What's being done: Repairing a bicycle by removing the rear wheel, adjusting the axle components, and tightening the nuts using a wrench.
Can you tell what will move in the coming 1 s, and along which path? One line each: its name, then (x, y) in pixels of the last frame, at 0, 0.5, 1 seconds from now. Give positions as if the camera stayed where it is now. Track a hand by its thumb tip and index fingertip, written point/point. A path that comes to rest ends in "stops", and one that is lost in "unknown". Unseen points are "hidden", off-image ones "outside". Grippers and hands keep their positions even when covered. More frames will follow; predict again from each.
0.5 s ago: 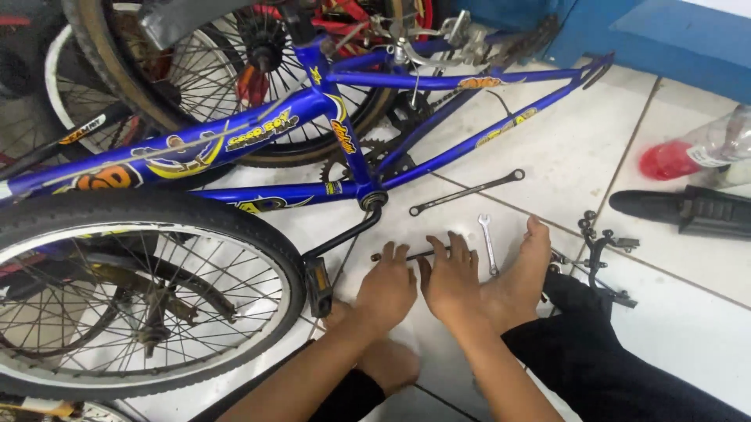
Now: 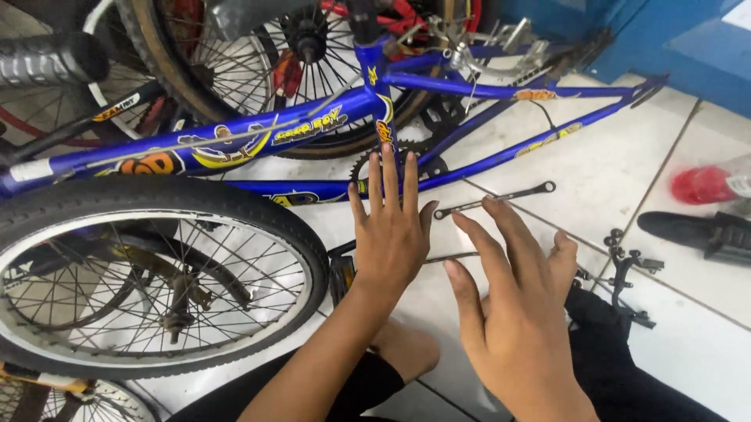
left hand: (434, 204)/(409, 154) (429, 219)/(404, 175) (437, 211)/(409, 173)
right hand: (449, 268)/(462, 221) (428, 247)/(437, 205) (510, 245)/(536, 225)

